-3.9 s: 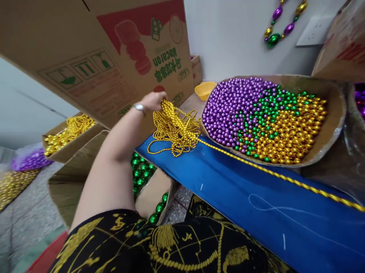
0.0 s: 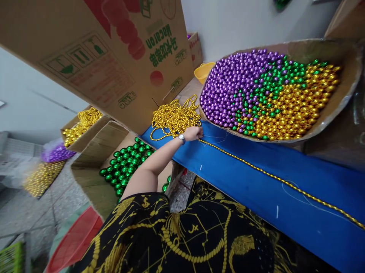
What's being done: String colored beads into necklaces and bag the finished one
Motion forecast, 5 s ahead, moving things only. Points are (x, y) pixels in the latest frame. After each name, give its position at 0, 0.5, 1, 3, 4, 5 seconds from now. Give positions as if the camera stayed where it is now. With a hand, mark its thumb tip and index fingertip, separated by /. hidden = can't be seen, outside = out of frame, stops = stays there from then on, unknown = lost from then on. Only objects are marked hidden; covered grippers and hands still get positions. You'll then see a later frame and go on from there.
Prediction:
long gold bead strand: (176, 120) (176, 120) hidden (185, 126) (180, 123) (182, 123)
left hand: (202, 137)/(202, 135) (203, 136)/(201, 137) outside unknown

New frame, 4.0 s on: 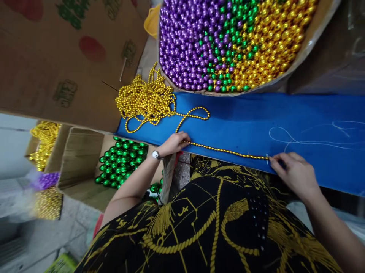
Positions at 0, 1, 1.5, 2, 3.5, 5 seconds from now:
long gold bead strand: (146, 102) (153, 100) (172, 99) (170, 95) (161, 80) (148, 98)
short gold bead strand on white thread: hidden hidden hidden hidden (311, 133) outside
left hand: (189, 143)/(189, 143) (187, 143)/(189, 144) (188, 142)/(189, 143) (194, 131)/(197, 130) (174, 118)/(171, 120) (164, 107)/(161, 109)
right hand: (271, 158)/(272, 161) (269, 158)/(271, 161) (270, 158)/(270, 161) (290, 139)/(289, 141) (311, 117)/(309, 119) outside

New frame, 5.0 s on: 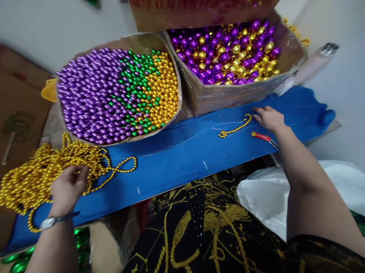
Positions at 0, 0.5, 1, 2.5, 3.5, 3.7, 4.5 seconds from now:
long gold bead strand: (51, 174) (51, 176) (23, 184) (41, 178) (124, 160) stops
short gold bead strand on white thread: (237, 129) (232, 129) (232, 129) (232, 129) (255, 126) (259, 133) (262, 139)
metal thread snips: (274, 145) (277, 143) (228, 132) (191, 158) outside outside (278, 187)
left hand: (89, 169)/(85, 173) (91, 171)/(88, 172) (81, 174)/(84, 176) (139, 158)/(141, 160) (239, 144)/(232, 147) (244, 143)/(238, 146) (250, 141)/(246, 144)
right hand: (253, 115)/(254, 109) (271, 144)/(271, 139) (232, 136)/(227, 125) (196, 161)/(196, 161) outside unknown

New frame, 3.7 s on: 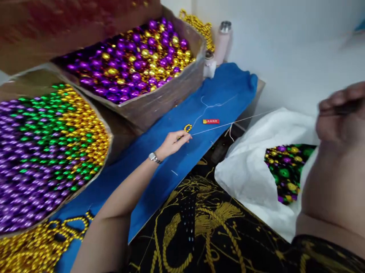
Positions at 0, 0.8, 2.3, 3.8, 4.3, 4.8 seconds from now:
short gold bead strand on white thread: (187, 129) (194, 133) stops
metal thread snips: (269, 134) (246, 155) (235, 135) (224, 114) stops
left hand: (191, 138)/(191, 142) (196, 133)/(197, 136) (230, 135)/(231, 132) (195, 133)/(195, 134) (194, 133)/(194, 135) (192, 136)/(193, 135)

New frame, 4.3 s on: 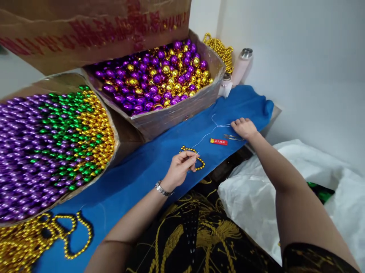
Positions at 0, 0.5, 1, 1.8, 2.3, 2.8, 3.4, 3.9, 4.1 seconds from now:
long beading needle: hidden (203, 157) (202, 156) (202, 157) (201, 157) (202, 157) (201, 161) (227, 149) hidden
left hand: (199, 157)/(199, 158) (196, 158)/(197, 157) (196, 158)/(198, 157) (197, 159)/(198, 157) (197, 159)/(198, 158) (197, 159)/(199, 157) (197, 156)/(196, 158) (188, 142)/(186, 144) (174, 138)/(173, 141)
right hand: (237, 126)/(235, 127) (211, 164)/(204, 162) (208, 163)/(202, 161) (208, 163)/(202, 162) (208, 163)/(202, 162) (208, 163)/(203, 162) (203, 165)/(199, 165) (199, 148)/(193, 146) (196, 134)/(192, 138)

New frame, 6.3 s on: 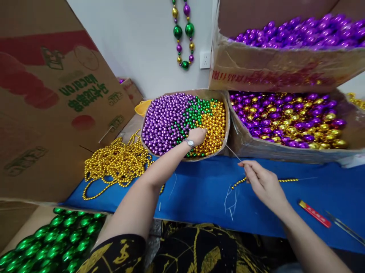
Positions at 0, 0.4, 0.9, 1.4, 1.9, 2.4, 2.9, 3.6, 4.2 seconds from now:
long beading needle: (234, 154) (231, 161) (228, 161) (226, 161) (251, 162) (271, 170) (271, 166) (244, 162) (241, 168)
small green bead: hidden (209, 140) (211, 145) (213, 148) (259, 171) (279, 179) (280, 176) (253, 174) (247, 174)
large gold bead: hidden hidden hidden hidden hidden hidden (278, 127) (232, 139) (235, 154)
left hand: (205, 138)/(206, 136) (209, 138)/(211, 136) (211, 144)/(212, 143) (213, 146)/(217, 143) (261, 133)/(262, 131) (270, 129)/(276, 129) (276, 132)/(284, 128) (230, 132)/(234, 135) (234, 154)/(238, 146)
right hand: (245, 168)/(239, 167) (243, 175)/(238, 171) (242, 176)/(238, 171) (242, 177)/(237, 171) (263, 177)/(257, 172) (283, 185)/(277, 180) (284, 183)/(279, 177) (258, 182)/(253, 177) (252, 181)/(248, 177)

